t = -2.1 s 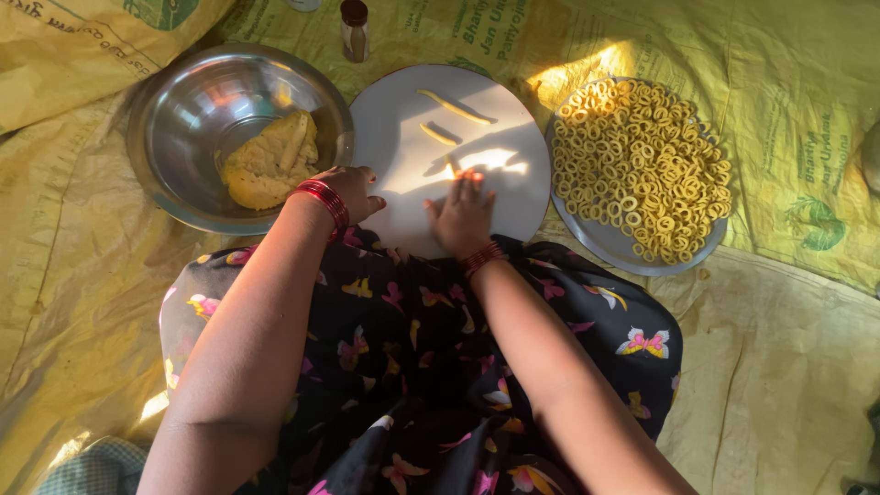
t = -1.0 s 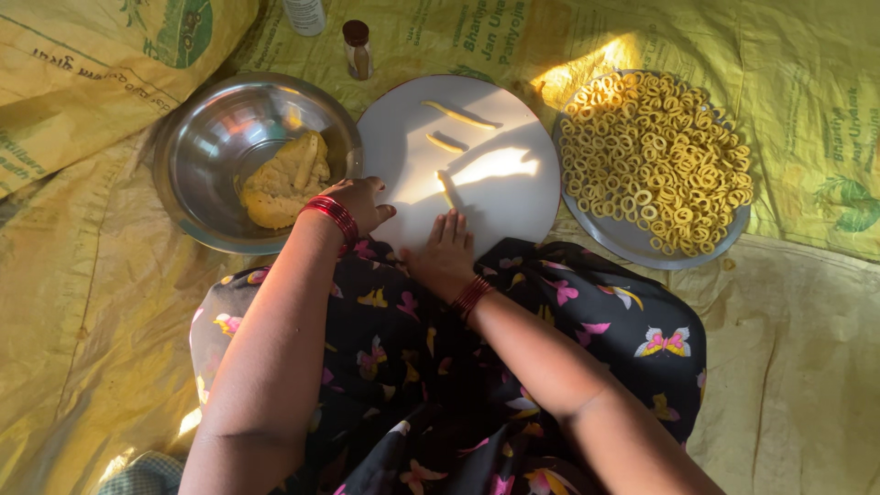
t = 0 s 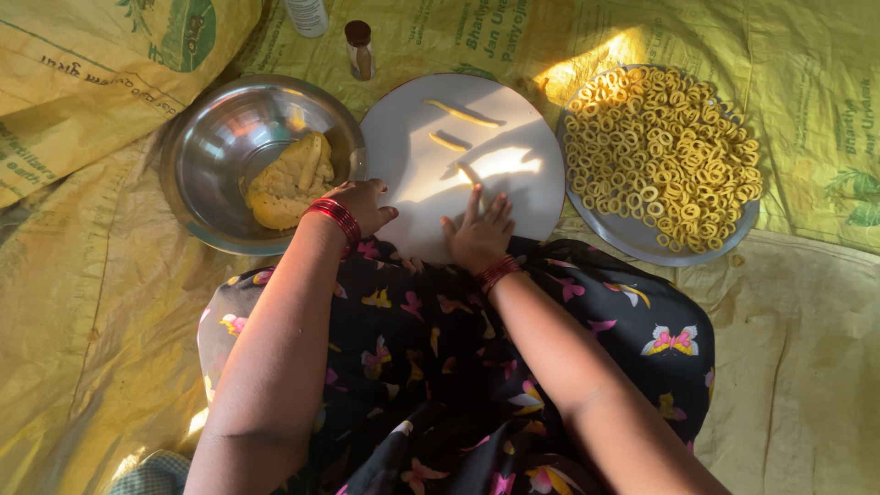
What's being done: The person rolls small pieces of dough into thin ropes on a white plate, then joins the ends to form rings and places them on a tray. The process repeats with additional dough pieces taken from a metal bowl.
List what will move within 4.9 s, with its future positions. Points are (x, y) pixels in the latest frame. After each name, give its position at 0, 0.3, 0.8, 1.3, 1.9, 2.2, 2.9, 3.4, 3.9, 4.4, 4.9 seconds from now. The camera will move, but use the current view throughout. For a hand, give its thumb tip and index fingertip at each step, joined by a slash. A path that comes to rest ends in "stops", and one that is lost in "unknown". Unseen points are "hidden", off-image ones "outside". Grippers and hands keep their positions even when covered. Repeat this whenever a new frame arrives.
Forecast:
long yellow dough rope: (473, 180) (456, 192) (469, 176) (452, 192) (448, 205) (455, 174) (449, 172) (452, 194) (443, 214) (453, 203) (453, 192)
right hand: (444, 216)/(483, 183) (408, 249)/(438, 209) (443, 208)/(481, 177) (405, 238)/(437, 200) (392, 243)/(421, 204) (427, 202)/(462, 166) (423, 198)/(453, 163) (405, 212)/(429, 174) (378, 247)/(398, 211) (398, 219)/(414, 182) (403, 203)/(421, 162)

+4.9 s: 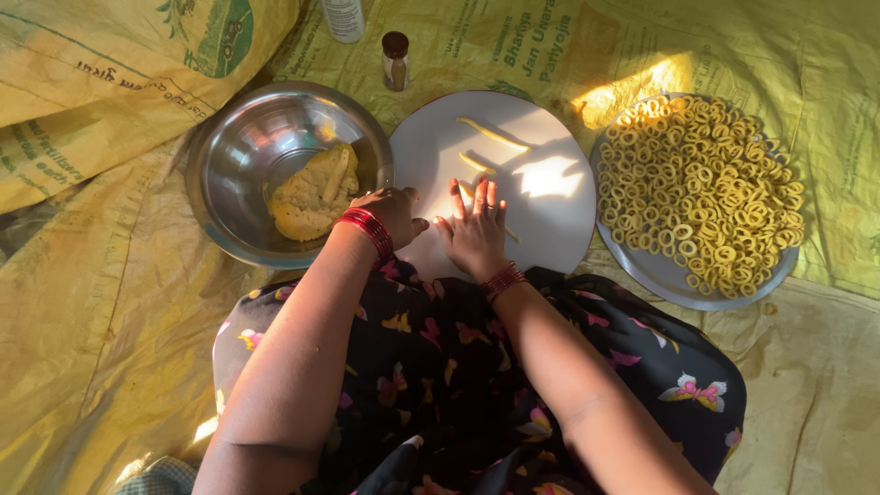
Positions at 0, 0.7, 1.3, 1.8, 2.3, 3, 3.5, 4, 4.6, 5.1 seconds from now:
long yellow dough rope: (485, 209) (486, 215) (488, 217) (472, 235) (471, 238) (468, 233) (484, 221) (461, 232) (470, 228) (484, 213)
right hand: (435, 216)/(455, 176) (438, 222)/(451, 178) (424, 213)/(445, 173) (399, 246)/(423, 204) (389, 254)/(413, 218) (396, 240)/(408, 216) (434, 203)/(452, 164) (387, 264)/(398, 223) (400, 244)/(429, 202) (439, 222)/(470, 190)

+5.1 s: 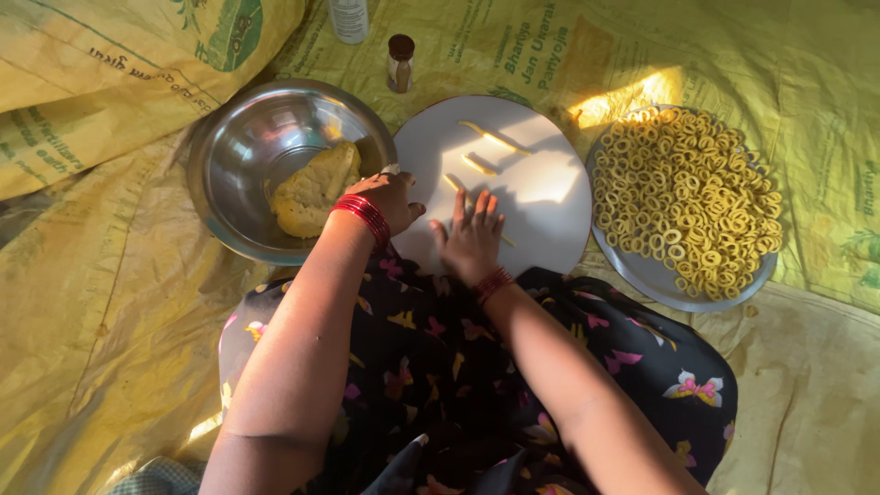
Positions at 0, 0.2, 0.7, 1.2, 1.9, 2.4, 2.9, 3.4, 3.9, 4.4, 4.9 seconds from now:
long yellow dough rope: (477, 210) (471, 211) (475, 212) (457, 230) (464, 229) (465, 219) (478, 205) (474, 215) (482, 206) (486, 203) (475, 216)
right hand: (434, 218)/(464, 188) (424, 238)/(444, 202) (430, 219)/(455, 187) (418, 278)/(438, 238) (419, 274)/(436, 238) (432, 268)/(446, 228) (455, 235)/(485, 203) (435, 274)/(459, 237) (455, 248)/(480, 216) (473, 234)/(505, 207) (447, 278)/(481, 243)

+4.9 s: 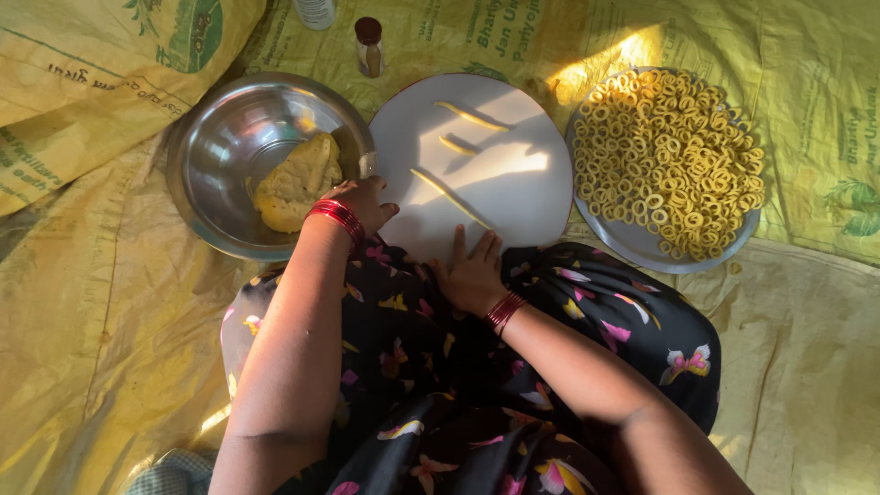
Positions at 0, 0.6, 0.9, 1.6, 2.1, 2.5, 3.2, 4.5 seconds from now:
left hand: (398, 209)/(381, 183) (398, 210)/(381, 182) (399, 209)/(381, 183) (399, 209)/(383, 182) (399, 205)/(382, 179) (400, 202)/(384, 173) (408, 197)/(392, 167) (359, 185)/(355, 167)
right hand: (432, 263)/(464, 226) (430, 267)/(458, 225) (433, 246)/(461, 211) (419, 245)/(447, 206) (405, 263)/(427, 216) (422, 224)/(445, 184) (415, 214)/(440, 173) (401, 203)/(419, 159)

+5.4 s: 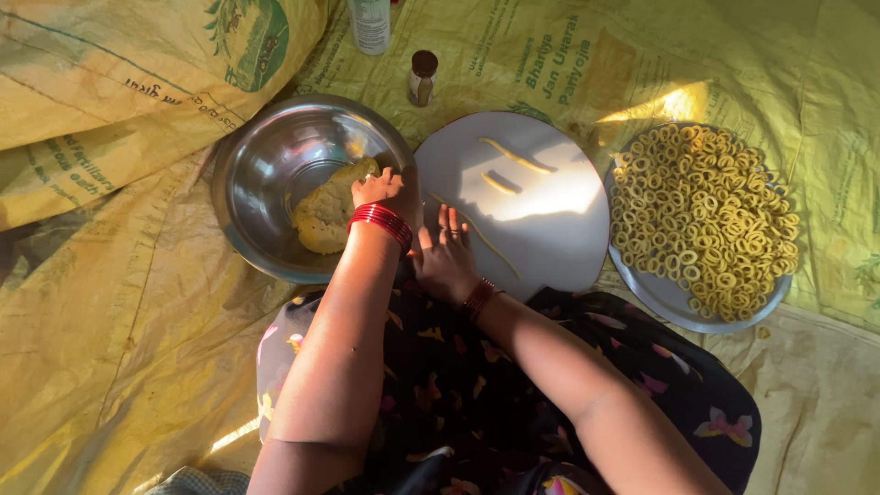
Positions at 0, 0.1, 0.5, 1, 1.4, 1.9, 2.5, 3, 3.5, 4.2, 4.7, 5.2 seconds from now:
long yellow dough rope: (476, 231) (476, 231) (494, 220) (471, 225) (474, 228) (477, 227) (482, 225) (461, 210) (487, 247) (518, 229) (523, 242) (557, 217)
left hand: (416, 202)/(406, 179) (411, 201)/(408, 177) (421, 205)/(407, 175) (413, 204)/(408, 179) (420, 201)/(411, 181) (427, 205)/(411, 176) (424, 203)/(415, 191) (438, 214)/(436, 195) (458, 214)/(457, 206) (476, 203)/(484, 198) (485, 224)/(486, 225) (483, 229)/(484, 231)
right hand: (412, 253)/(425, 226) (411, 250)/(419, 214) (430, 206)/(440, 171) (420, 225)/(432, 186) (413, 233)/(421, 195) (425, 200)/(428, 157) (503, 211)/(502, 209) (456, 207)/(458, 205) (470, 213)/(464, 213) (494, 237)/(488, 231) (509, 223)/(502, 211) (511, 234)/(501, 212)

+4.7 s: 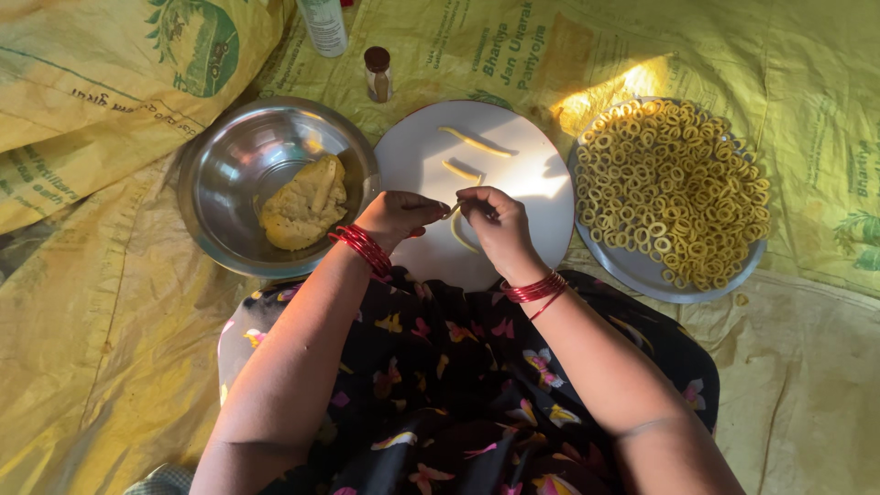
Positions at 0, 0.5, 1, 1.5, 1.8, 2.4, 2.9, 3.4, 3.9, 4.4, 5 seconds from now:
long yellow dough rope: (455, 220) (473, 191) (459, 217) (479, 206) (479, 206) (479, 206) (479, 206) (479, 206) (461, 217) (457, 232) (455, 221)
small yellow dough ring: hidden (446, 215) (437, 200) (442, 213) (448, 225) (683, 195) hidden hidden hidden hidden hidden
left hand: (443, 209)/(446, 211) (441, 216)/(445, 218) (434, 204)/(439, 202) (433, 201)/(434, 215) (442, 207)/(434, 205) (422, 212)/(412, 205) (420, 221)/(404, 209) (413, 217)/(397, 203) (417, 215)/(402, 202) (438, 187)/(450, 226) (437, 213)/(441, 220)
right hand: (467, 207)/(459, 196) (461, 216)/(444, 194) (498, 194)/(507, 167) (470, 209)/(447, 203) (471, 206)/(443, 206) (693, 175)/(687, 176) (770, 194)/(723, 194) (517, 222)/(524, 220) (460, 231)/(466, 232) (482, 205)/(473, 208) (491, 213)/(487, 207)

